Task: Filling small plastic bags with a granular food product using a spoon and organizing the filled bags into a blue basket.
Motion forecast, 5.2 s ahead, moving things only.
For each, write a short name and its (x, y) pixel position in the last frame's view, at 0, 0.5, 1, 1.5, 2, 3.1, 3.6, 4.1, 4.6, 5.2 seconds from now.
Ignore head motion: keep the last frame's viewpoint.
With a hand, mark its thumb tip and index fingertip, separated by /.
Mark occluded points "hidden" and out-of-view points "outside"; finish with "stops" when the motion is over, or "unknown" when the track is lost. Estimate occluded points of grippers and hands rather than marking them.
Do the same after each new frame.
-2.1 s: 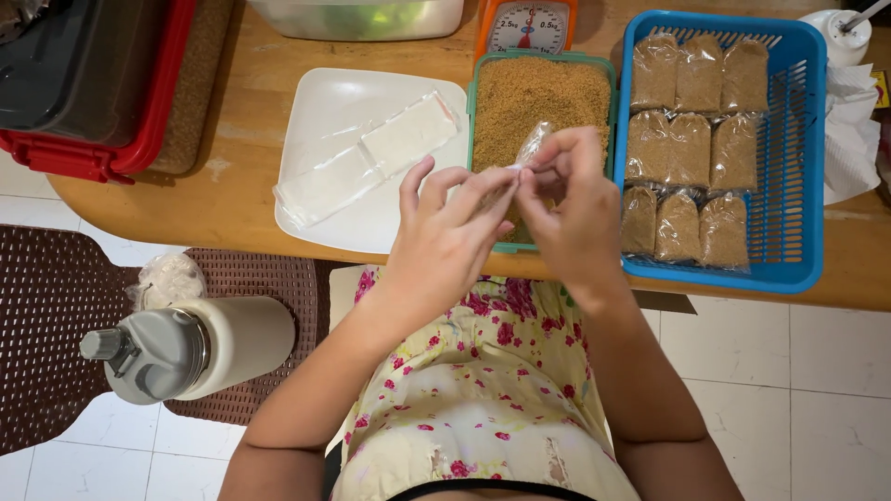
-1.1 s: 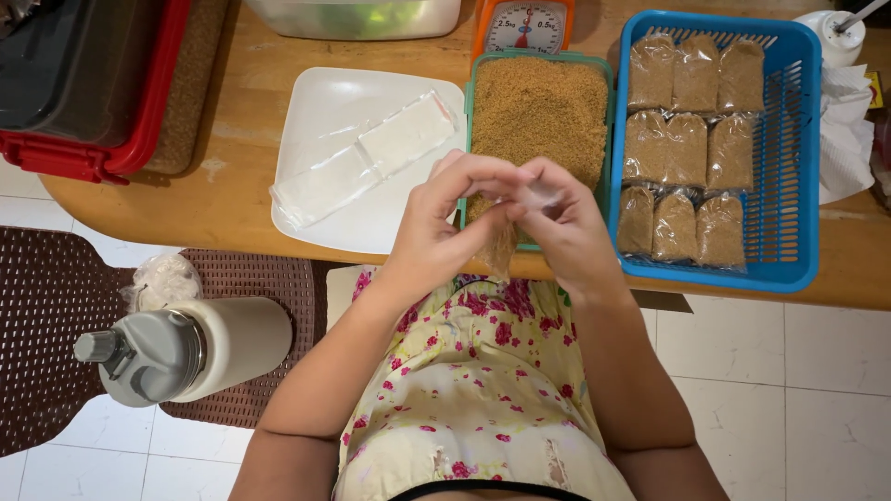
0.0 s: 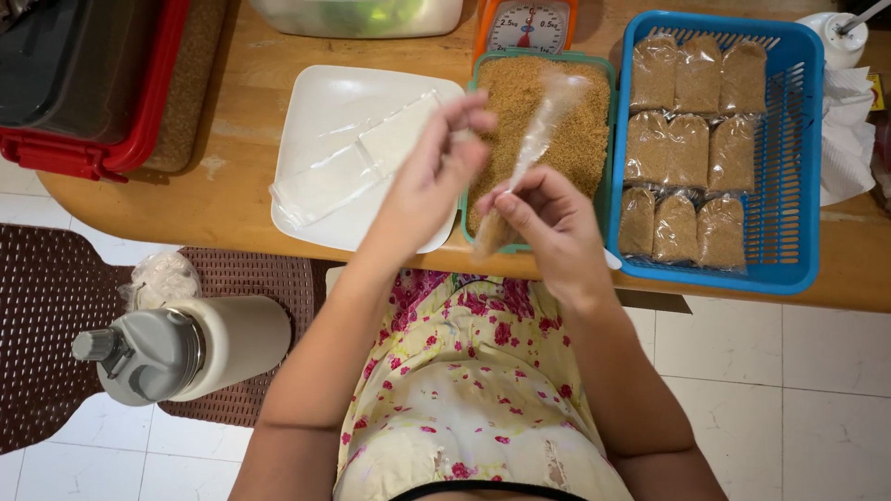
filled clear bag of brown granules: (494, 223) (497, 219) (484, 238) (492, 227) (482, 198) (508, 230) (490, 202) (482, 209) (486, 212) (527, 174)
left hand: (477, 146)/(483, 97) (521, 242)/(510, 208) (505, 197)/(519, 182) (512, 210)/(529, 200) (492, 212)/(481, 177) (504, 235)/(502, 237) (489, 206)/(487, 206) (503, 201)/(498, 188) (490, 167)/(492, 168) (508, 231)/(499, 194)
right hand: (501, 200)/(501, 197) (531, 161)/(525, 177) (517, 175)/(519, 159) (542, 144)/(538, 143) (480, 233)/(478, 199) (540, 174)/(530, 194) (478, 226)/(491, 218) (480, 230)/(492, 224) (463, 233)/(490, 240) (501, 196)/(502, 187)

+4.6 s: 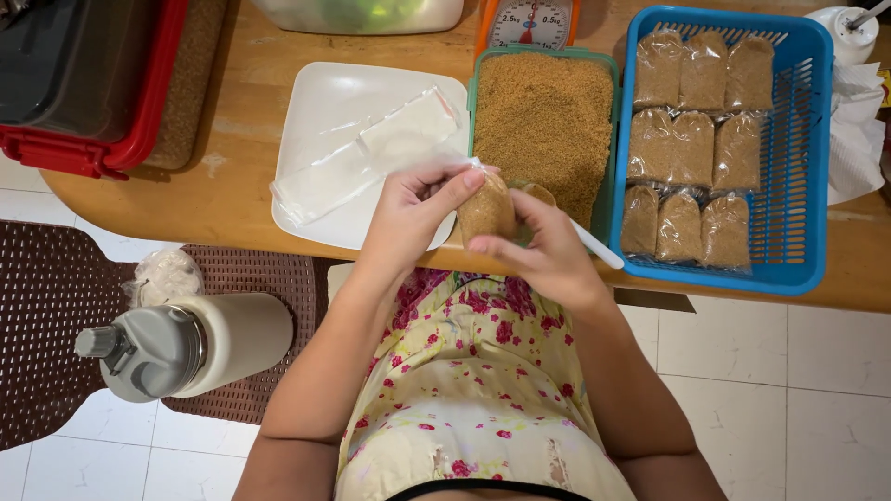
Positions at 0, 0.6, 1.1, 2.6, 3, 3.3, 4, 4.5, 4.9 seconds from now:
filled clear bag of brown granules: (487, 212) (529, 172) (522, 184) (505, 225) (508, 228) (476, 178) (480, 206) (479, 223) (482, 212)
left hand: (490, 166)/(493, 167) (509, 230)/(500, 193) (500, 220)/(502, 233) (495, 230)/(500, 231) (505, 239)/(512, 219) (473, 187)/(477, 172) (476, 184)/(482, 182) (474, 207)/(482, 184) (479, 193)/(484, 168)
right hand: (463, 232)/(491, 239) (503, 195)/(503, 186) (521, 198)/(507, 188) (542, 172)/(510, 185) (539, 161)/(520, 178) (480, 217)/(485, 218) (487, 208)/(493, 225) (485, 232)/(497, 147) (479, 235)/(490, 170)

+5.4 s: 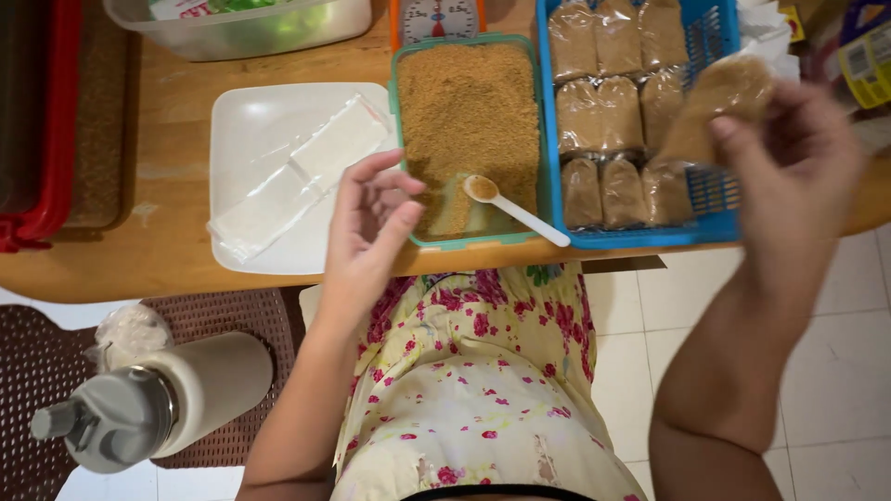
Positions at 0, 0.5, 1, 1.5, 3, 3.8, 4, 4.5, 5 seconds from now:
filled clear bag of brown granules: (716, 111) (682, 131) (707, 90) (606, 187) (596, 187) (582, 46) (580, 93) (571, 107) (570, 111)
left hand: (419, 206)/(401, 156) (387, 203)/(386, 174) (355, 207)/(355, 184) (373, 200)/(376, 177) (350, 201)/(358, 184) (346, 210)/(355, 194) (343, 209)/(353, 194) (346, 205)/(355, 192) (351, 206)/(361, 192)
right hand: (720, 119)/(757, 89) (685, 131)/(707, 91) (715, 85)/(744, 43) (609, 190)/(618, 159) (579, 191)/(594, 170) (585, 30)/(605, 15) (586, 80)/(603, 58) (565, 120)/(577, 53) (565, 132)/(576, 62)

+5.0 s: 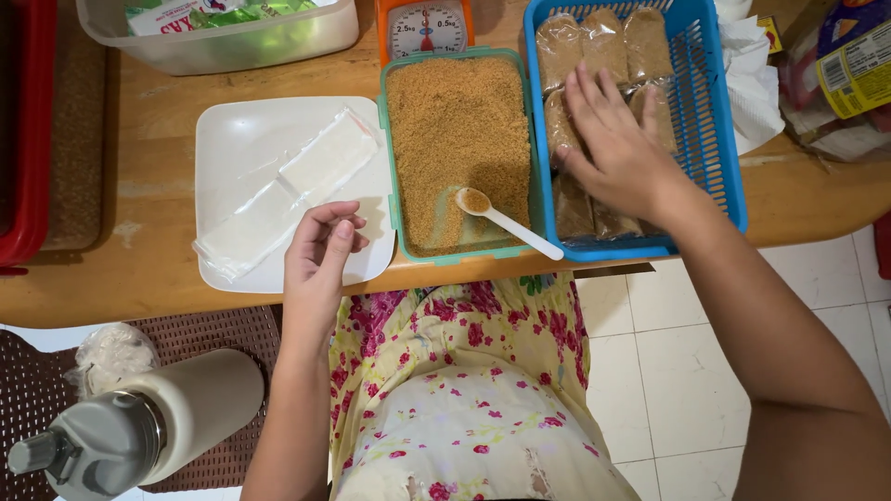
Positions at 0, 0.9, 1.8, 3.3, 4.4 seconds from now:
small clear plastic bag: hidden hidden (294, 194) (429, 232) (382, 299)
left hand: (346, 224)/(355, 209) (338, 228)/(349, 214) (317, 203)/(307, 184) (389, 258)/(425, 261) (346, 240)/(363, 241)
right hand: (558, 146)/(568, 76) (588, 103)/(592, 28) (570, 217)/(588, 122) (469, 194)/(448, 189) (505, 244)/(428, 139)

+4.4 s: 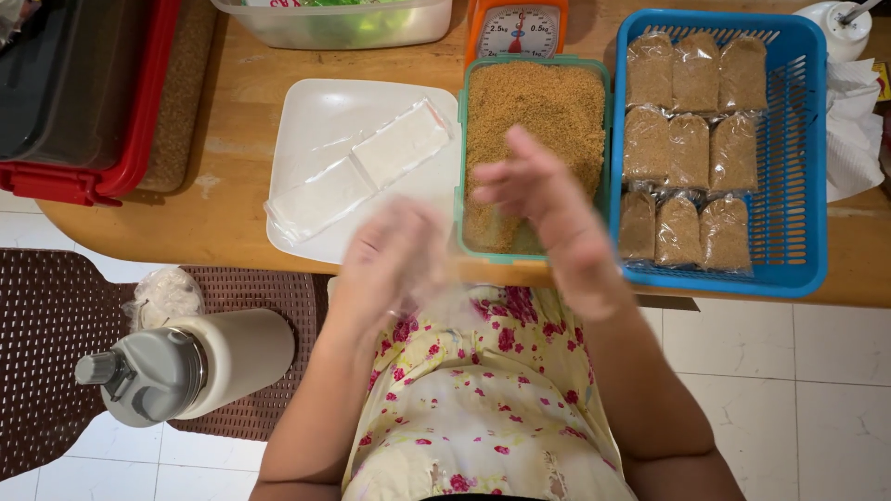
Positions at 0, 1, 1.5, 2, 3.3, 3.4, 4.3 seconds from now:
small clear plastic bag: (434, 285) (450, 215) (469, 220) (462, 220) (457, 210) (456, 205) (475, 200)
white plastic spoon: (596, 252) (596, 252) (596, 252) (596, 252) (596, 252) (596, 252) (561, 222)
left hand: (410, 222)/(425, 226) (326, 186)/(339, 176) (490, 262)/(462, 232) (453, 223)/(456, 221) (478, 232)/(461, 219) (471, 231)/(463, 222) (475, 199)/(475, 198)
right hand: (583, 246)/(511, 135) (542, 214)/(547, 220) (485, 233)/(494, 226) (476, 233)/(475, 229) (486, 214)/(476, 215) (482, 217)/(477, 212) (566, 241)/(582, 231)

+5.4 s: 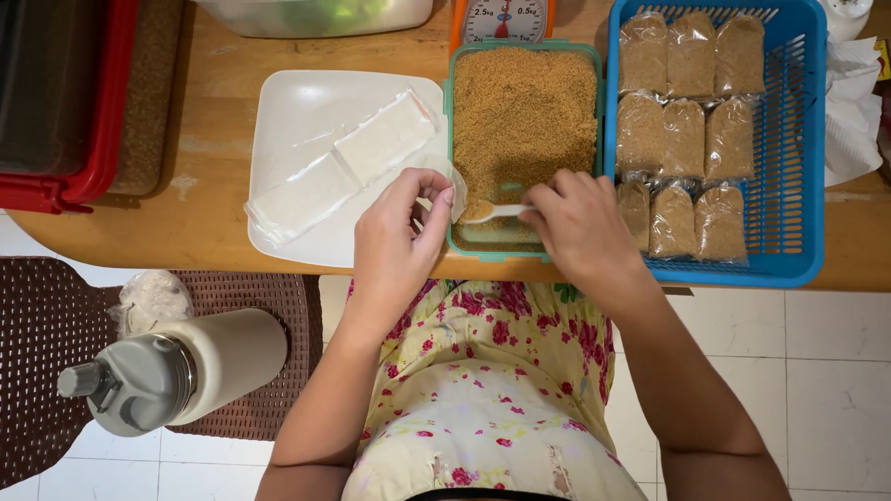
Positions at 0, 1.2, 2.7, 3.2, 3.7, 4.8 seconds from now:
small clear plastic bag: (448, 192) (490, 179) (456, 186) (461, 176) (467, 178) (473, 177)
white plastic spoon: (510, 210) (571, 212) (484, 231) (545, 182) (579, 239) (514, 220)
left hand: (447, 194)/(446, 192) (491, 187)/(489, 187) (453, 178)/(450, 176) (445, 172)/(445, 177) (456, 172)/(454, 173) (461, 172)/(459, 173)
right hand: (524, 215)/(531, 207) (587, 220)/(593, 206) (512, 182)/(502, 193) (571, 174)/(582, 165) (609, 232)/(606, 246) (524, 218)/(524, 211)

